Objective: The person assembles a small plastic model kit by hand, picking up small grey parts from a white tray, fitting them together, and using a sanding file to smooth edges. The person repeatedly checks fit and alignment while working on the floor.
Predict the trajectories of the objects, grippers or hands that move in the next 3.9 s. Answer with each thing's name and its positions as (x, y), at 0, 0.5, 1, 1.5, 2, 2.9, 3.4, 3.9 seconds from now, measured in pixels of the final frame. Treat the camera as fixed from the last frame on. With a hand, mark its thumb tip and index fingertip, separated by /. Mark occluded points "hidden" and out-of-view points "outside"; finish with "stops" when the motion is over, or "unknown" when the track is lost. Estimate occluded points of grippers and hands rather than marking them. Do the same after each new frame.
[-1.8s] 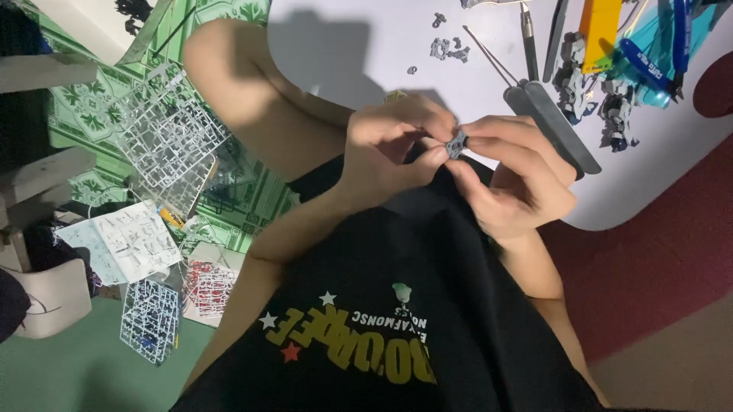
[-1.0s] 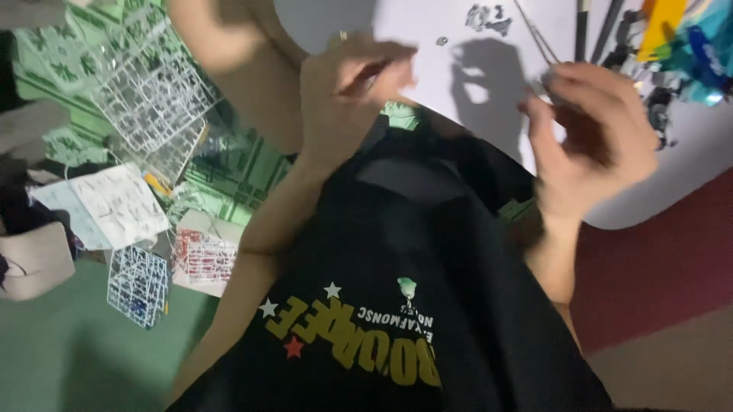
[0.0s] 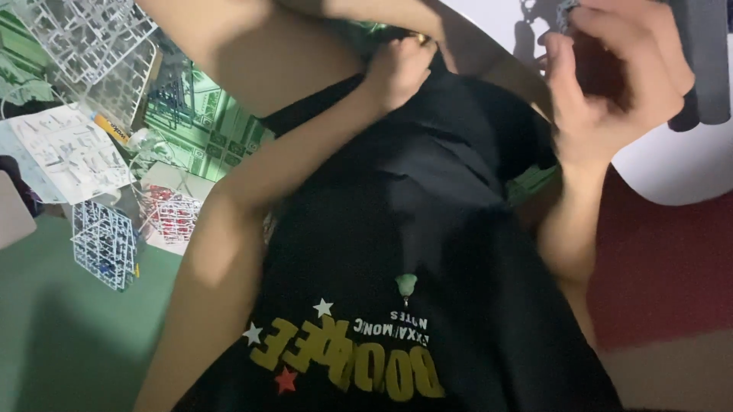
square grey plastic model part: (565, 14) (590, 42) (575, 57) (561, 85) (557, 94) stops
left hand: (424, 67)/(429, 48) (428, 66)/(437, 62) (477, 90)/(485, 70) (518, 87)/(543, 59) (532, 103)/(547, 77) (522, 103)/(545, 90) (520, 121)/(535, 97) (530, 123)/(551, 88)
right hand: (543, 28)/(575, 17) (567, 53)/(617, 32) (562, 60)/(602, 44) (550, 93)/(586, 79) (551, 95)/(583, 87) (529, 111)/(584, 58) (530, 116)/(606, 68) (539, 112)/(564, 112)

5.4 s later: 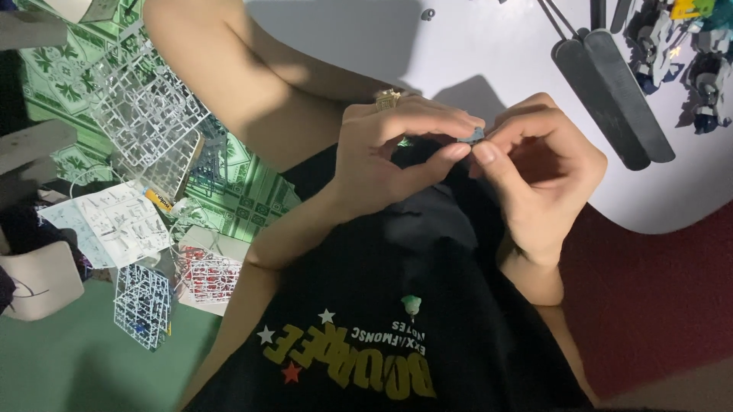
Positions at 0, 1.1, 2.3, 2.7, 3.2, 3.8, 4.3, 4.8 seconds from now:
square grey plastic model part: (473, 136) (475, 135) (486, 153) (480, 148) (479, 147) (483, 205) (489, 221) (488, 184)
left hand: (467, 160)/(462, 133) (471, 162)/(469, 136) (470, 174)/(483, 139) (471, 160)/(487, 133) (466, 169)/(475, 138) (462, 209)/(472, 216) (472, 212)/(483, 208) (473, 187)/(486, 168)
right hand: (474, 145)/(493, 140) (475, 148)/(485, 141) (488, 162)/(496, 147) (498, 149)/(488, 156) (490, 154)/(492, 140) (486, 201)/(509, 195) (493, 208)/(507, 200) (493, 169)/(501, 161)

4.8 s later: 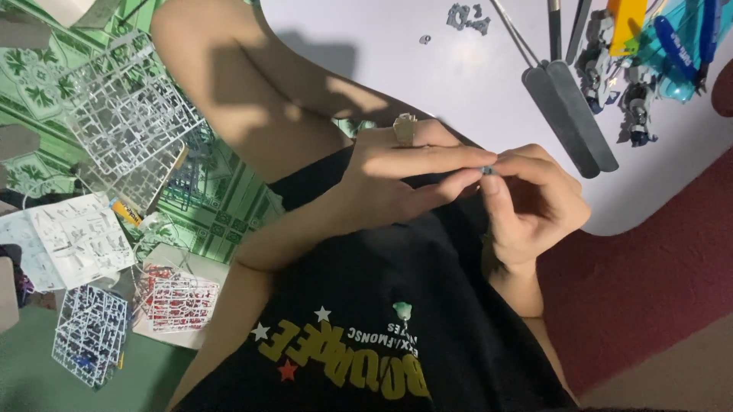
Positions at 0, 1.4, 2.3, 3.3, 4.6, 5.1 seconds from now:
square grey plastic model part: (488, 171) hidden hidden (399, 2) stops
flat grey plastic model part: (458, 16) (458, 16) hidden (488, 93) (457, 86) (466, 75)
tiny grey plastic ring: (425, 39) (425, 39) hidden (466, 56) hidden hidden
left hand: (473, 176)/(485, 159) (431, 132)/(433, 118) (438, 118)/(446, 113) (464, 78)/(472, 45) (451, 122)/(456, 83) (450, 120)/(459, 88)
right hand: (483, 169)/(488, 165) (437, 124)/(430, 138) (451, 160)/(449, 130) (483, 100)/(491, 89) (473, 107)/(481, 97) (468, 104)/(477, 98)

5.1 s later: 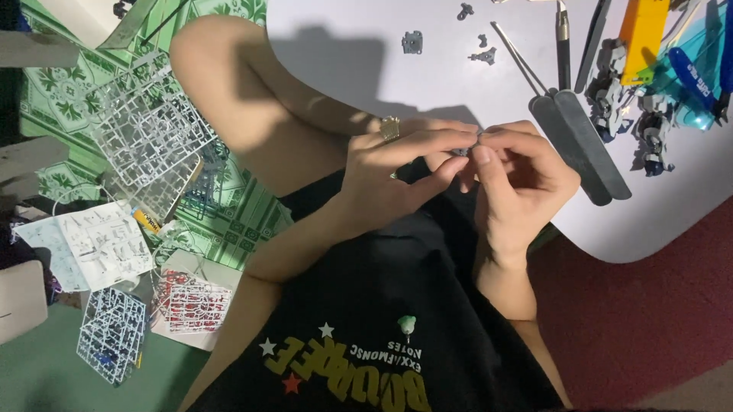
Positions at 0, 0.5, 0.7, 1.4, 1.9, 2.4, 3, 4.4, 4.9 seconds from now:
flat grey plastic model part: (473, 142) (470, 145) (466, 146) (468, 150) (459, 156) (474, 169) (450, 155) hidden (470, 178)
dark grey sanding file: (569, 150) (569, 150) (569, 150) (569, 150) (569, 150) (569, 150) (569, 150) (529, 203) (528, 202)
left hand: (459, 167)/(468, 140) (460, 165)/(464, 141) (457, 156)/(460, 136) (458, 170)/(458, 154) (455, 168)/(460, 146) (463, 186)/(464, 165) (446, 163)/(451, 143) (466, 190)/(465, 171) (467, 189)/(470, 164)
right hand: (477, 149)/(487, 143) (469, 155)/(481, 150) (466, 153)/(478, 148) (467, 156)/(476, 143) (466, 166)/(477, 154) (472, 172)/(488, 163) (540, 136)/(553, 121) (509, 189)/(507, 189) (519, 184)/(520, 187)

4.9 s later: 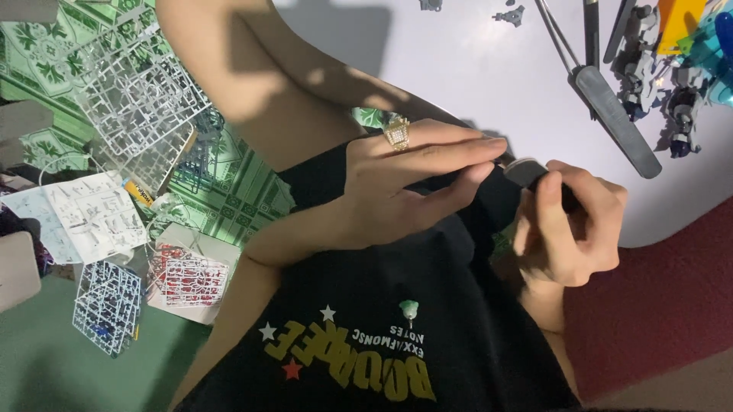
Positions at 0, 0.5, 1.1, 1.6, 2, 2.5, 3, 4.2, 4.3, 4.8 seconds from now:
flat grey plastic model part: (499, 161) (495, 154) (501, 165) (504, 168) (502, 150) (501, 156) hidden (510, 173) stops
dark grey sanding file: (550, 189) (567, 138) (560, 126) stops
smooth grey sanding file: (617, 121) (617, 121) (620, 108) (641, 113) (565, 171) (505, 175) (510, 180) (497, 191) (498, 189) (620, 147)
left hand: (488, 174)/(497, 146) (484, 169)/(491, 141) (485, 175)/(494, 155) (491, 181)/(498, 157) (496, 169)/(506, 142) (486, 168)/(498, 147) (492, 181)/(502, 157) (483, 191)/(496, 164) (483, 189)/(499, 165) (492, 179)/(502, 156)
right hand: (539, 170)/(543, 173) (556, 131)/(579, 114) (600, 113)/(610, 89) (648, 117)/(651, 105) (560, 164)/(585, 149) (508, 163)/(514, 161) (509, 175)/(516, 172) (489, 208)/(504, 184) (496, 199)/(503, 180) (617, 143)/(642, 125)

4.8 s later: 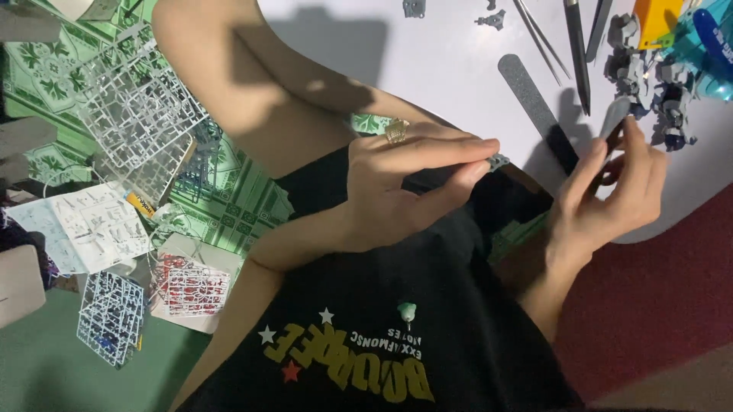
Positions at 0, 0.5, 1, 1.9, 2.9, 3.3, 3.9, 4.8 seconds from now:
square grey plastic model part: (413, 8) (413, 8) (413, 8) (413, 8) (413, 8) (413, 8) (413, 8) (475, 120)
flat grey plastic model part: (497, 161) (498, 154) (498, 161) (492, 166) (479, 158) (474, 154) (390, 81) (455, 122)
left hand: (480, 171)/(489, 146) (487, 172)/(493, 150) (479, 184)/(493, 167) (480, 178)/(488, 155) (477, 183)/(495, 172) (468, 179)/(483, 134) (390, 98)/(389, 79) (437, 125)/(454, 112)
right hand: (606, 133)/(629, 114) (500, 173)/(510, 149) (492, 168)/(499, 159) (487, 174)/(496, 165) (482, 166)/(496, 158) (487, 160)/(484, 147) (439, 63)/(450, 36) (482, 130)/(503, 113)

